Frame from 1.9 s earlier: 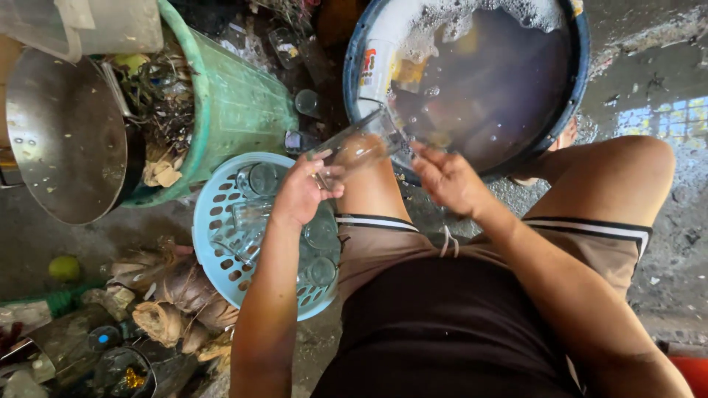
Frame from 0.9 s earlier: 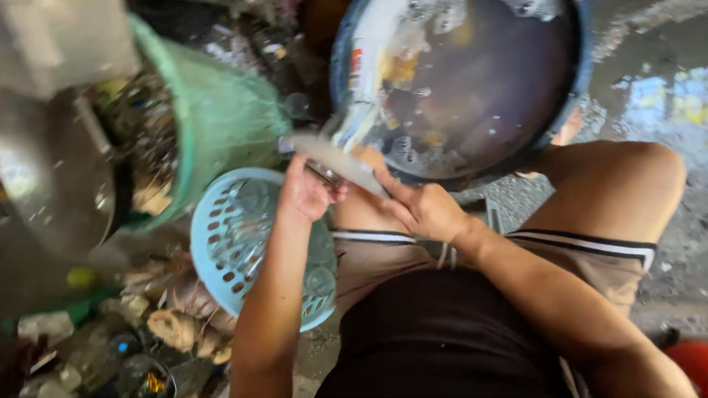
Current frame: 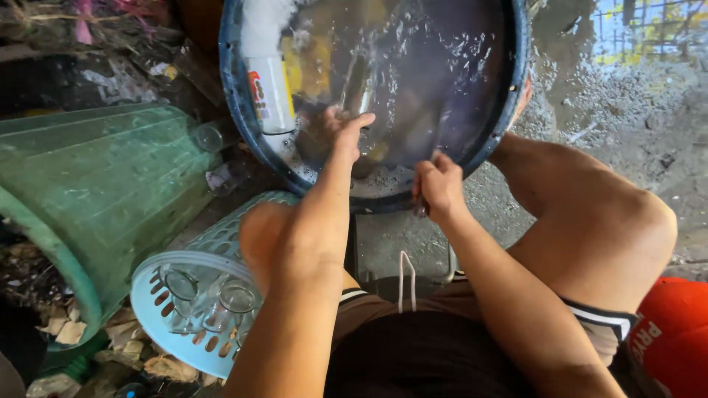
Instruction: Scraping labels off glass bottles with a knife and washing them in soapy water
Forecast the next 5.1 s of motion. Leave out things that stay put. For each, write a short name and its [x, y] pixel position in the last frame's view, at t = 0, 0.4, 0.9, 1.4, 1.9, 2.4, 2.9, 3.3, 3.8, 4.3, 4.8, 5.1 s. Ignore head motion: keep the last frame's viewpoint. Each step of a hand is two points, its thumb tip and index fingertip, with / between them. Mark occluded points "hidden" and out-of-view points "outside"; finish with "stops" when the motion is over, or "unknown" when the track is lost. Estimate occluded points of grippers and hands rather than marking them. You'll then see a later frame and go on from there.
kitchen knife: [436, 149] [397, 145] [315, 228] [305, 243] [300, 257] [312, 251] [324, 223] [277, 294] [309, 241] [294, 254] [307, 258] [278, 267]
clear glass jar: [356, 86] [347, 115] [285, 164] [266, 201] [258, 221] [248, 232] [253, 246] [246, 242] [249, 264] [249, 269] [255, 253] [253, 239]
left hand: [373, 114]/[337, 107] [343, 137]/[314, 94] [282, 189]/[246, 155] [266, 224]/[228, 197] [260, 255]/[220, 228] [259, 268]/[208, 239] [264, 280]/[202, 236] [262, 275]/[204, 252] [263, 289]/[211, 276] [271, 290]/[208, 276] [270, 278]/[212, 255] [268, 270]/[212, 243]
right hand: [421, 165]/[416, 168] [392, 178]/[385, 163] [335, 266]/[327, 241] [329, 276]/[324, 244] [317, 287]/[306, 257] [319, 278]/[313, 244] [348, 246]/[349, 259] [316, 330]/[303, 294] [330, 275]/[325, 253] [310, 295]/[310, 252] [311, 287]/[308, 248] [317, 304]/[299, 275]

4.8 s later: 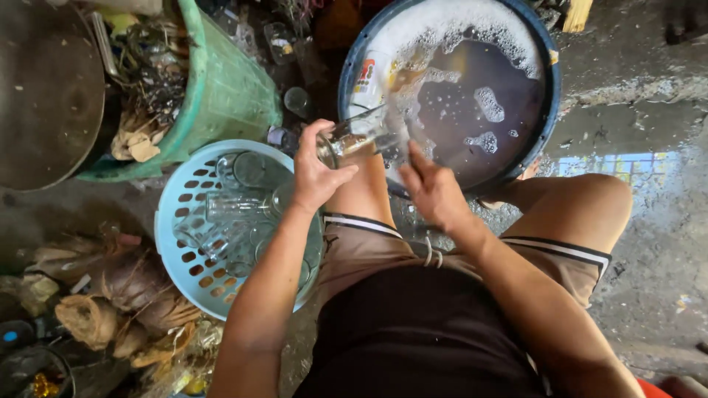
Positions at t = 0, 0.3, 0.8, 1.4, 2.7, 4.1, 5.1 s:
kitchen knife: [407, 146] [374, 151] [405, 147] [378, 133] [494, 153] hidden [545, 60]
clear glass jar: [358, 137] [359, 129] [360, 142] [386, 124] [373, 62] hidden hidden
left hand: [353, 168]/[329, 122] [354, 161]/[325, 120] [342, 166]/[336, 137] [359, 152]/[371, 128] [353, 90]/[350, 67] [280, 287]/[250, 299] [416, 116]/[406, 115]
right hand: [402, 167]/[405, 144] [387, 196]/[385, 166] [405, 180]/[408, 155] [395, 173]/[388, 156] [482, 174]/[486, 174] [481, 182]/[485, 179] [531, 64]/[530, 65]

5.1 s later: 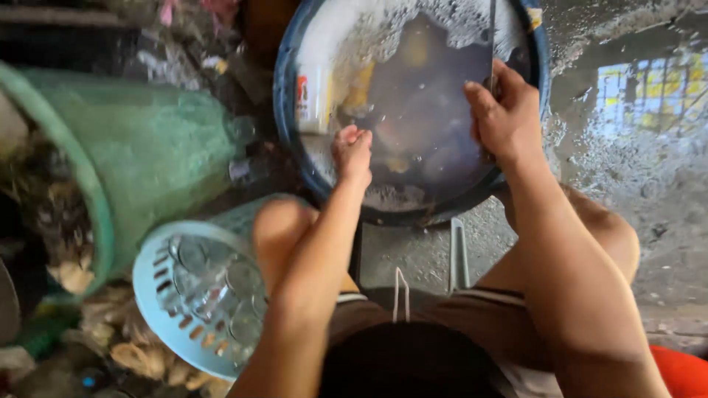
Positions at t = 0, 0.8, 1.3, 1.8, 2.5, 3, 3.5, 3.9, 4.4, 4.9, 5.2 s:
kitchen knife: [491, 72] [493, 66] [499, 59] [477, 112] [361, 213] [340, 245] [271, 270] [327, 247] [282, 245] [282, 253] [266, 272]
glass jar with yellow label: [360, 88] [374, 79] [376, 74] [366, 112] [276, 238] [271, 258] [271, 276] [259, 282] [263, 285] [251, 279] [264, 262]
left hand: [367, 136]/[353, 139] [376, 82]/[370, 97] [387, 76]/[359, 89] [366, 109]/[334, 70] [292, 226]/[258, 171] [294, 254]/[255, 208] [292, 267]/[251, 235] [285, 267]/[243, 245] [280, 269]/[250, 254] [282, 266]/[237, 245] [282, 262]/[246, 226]
right hand: [472, 83]/[473, 81] [473, 84]/[488, 60] [475, 85]/[493, 58] [453, 135]/[454, 148] [369, 227]/[372, 243] [334, 271]/[339, 246] [314, 305]/[309, 275] [325, 273]/[328, 247] [334, 255]/[335, 235] [305, 292]/[306, 257] [298, 306]/[296, 269]

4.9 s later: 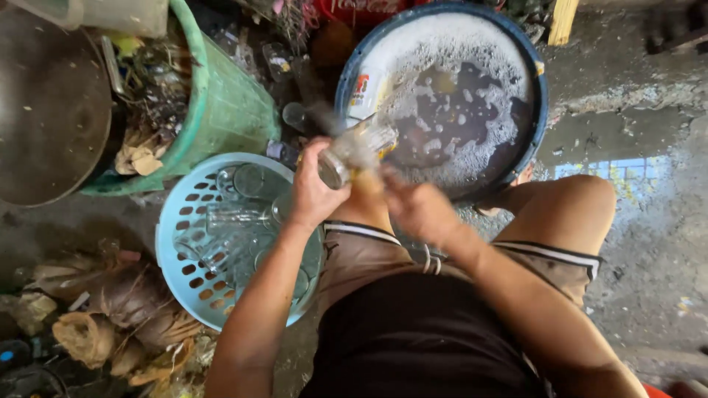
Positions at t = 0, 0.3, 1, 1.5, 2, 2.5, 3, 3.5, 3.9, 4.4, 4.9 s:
kitchen knife: [363, 160] [350, 169] [355, 155] [414, 141] [394, 156] [371, 158] [400, 165] [394, 151] [357, 169] [415, 156] [411, 160]
left hand: [352, 180]/[329, 145] [351, 179]/[329, 143] [352, 180]/[328, 141] [353, 167]/[328, 146] [348, 169]/[327, 150] [346, 171]/[319, 139] [346, 169]/[319, 138] [349, 183]/[332, 141] [344, 184]/[337, 146] [356, 177]/[321, 131] [362, 176]/[330, 141]
right hand: [376, 194]/[377, 174] [371, 201]/[371, 175] [372, 196]/[373, 170] [392, 170]/[395, 152] [384, 182]/[387, 163] [387, 194]/[385, 172] [396, 204]/[398, 177] [390, 196]/[388, 176] [393, 189]/[391, 181] [427, 176]/[425, 191] [403, 182]/[403, 167]

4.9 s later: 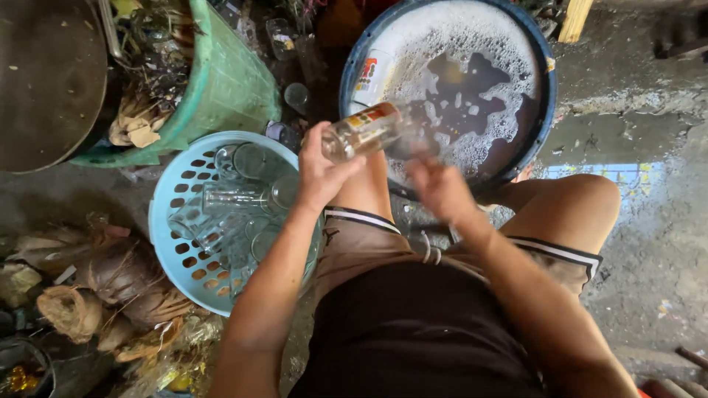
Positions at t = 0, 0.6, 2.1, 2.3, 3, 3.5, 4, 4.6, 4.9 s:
kitchen knife: [418, 149] [417, 147] [378, 145] [468, 145] [481, 157] [484, 132] [397, 161] [419, 146] [419, 151]
glass jar with yellow label: [363, 132] [361, 135] [390, 129] [406, 113] [413, 128] [431, 103] [376, 123] [374, 128] [383, 138]
left hand: [366, 163]/[335, 125] [363, 168]/[334, 127] [370, 157]/[362, 114] [389, 134]/[394, 95] [416, 128]/[409, 109] [420, 116]/[422, 79] [368, 153]/[347, 107] [362, 161]/[343, 116] [370, 163]/[360, 124]
right hand: [408, 171]/[409, 157] [388, 194]/[384, 184] [406, 183]/[402, 181] [457, 147]/[456, 153] [465, 160]/[460, 166] [475, 140]/[470, 143] [404, 186]/[405, 165] [413, 171]/[418, 154] [408, 191]/[411, 171]

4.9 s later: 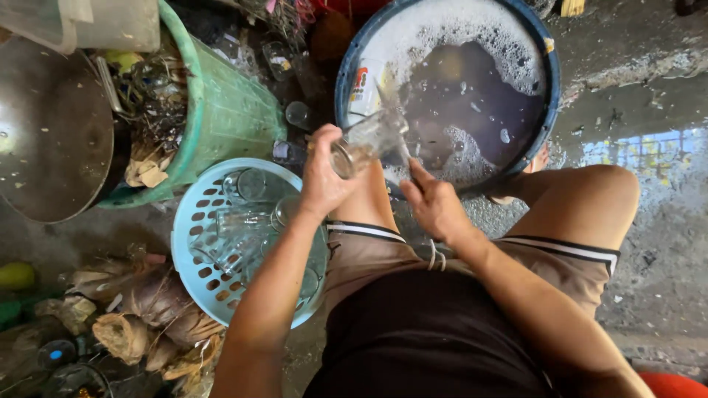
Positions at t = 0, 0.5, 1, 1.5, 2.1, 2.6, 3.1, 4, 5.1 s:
kitchen knife: [404, 151] [414, 135] [406, 142] [394, 142] [389, 156] [388, 146] [393, 144] [405, 134] [401, 145]
glass jar with yellow label: [367, 143] [375, 141] [364, 138] [350, 138] [346, 137] [347, 137] [351, 141] [351, 139] [345, 140]
left hand: [359, 169]/[342, 132] [356, 169]/[351, 141] [358, 168]/[334, 133] [349, 171]/[318, 133] [339, 163]/[309, 130] [343, 170]/[313, 134] [346, 176]/[319, 134] [336, 173]/[312, 128] [336, 166]/[311, 134]
right hand: [397, 194]/[400, 172] [398, 171]/[397, 155] [399, 168]/[401, 154] [387, 177]/[388, 167] [382, 191]/[381, 175] [385, 192]/[383, 181] [393, 198]/[390, 184] [415, 145]/[416, 159] [416, 174]/[408, 183]

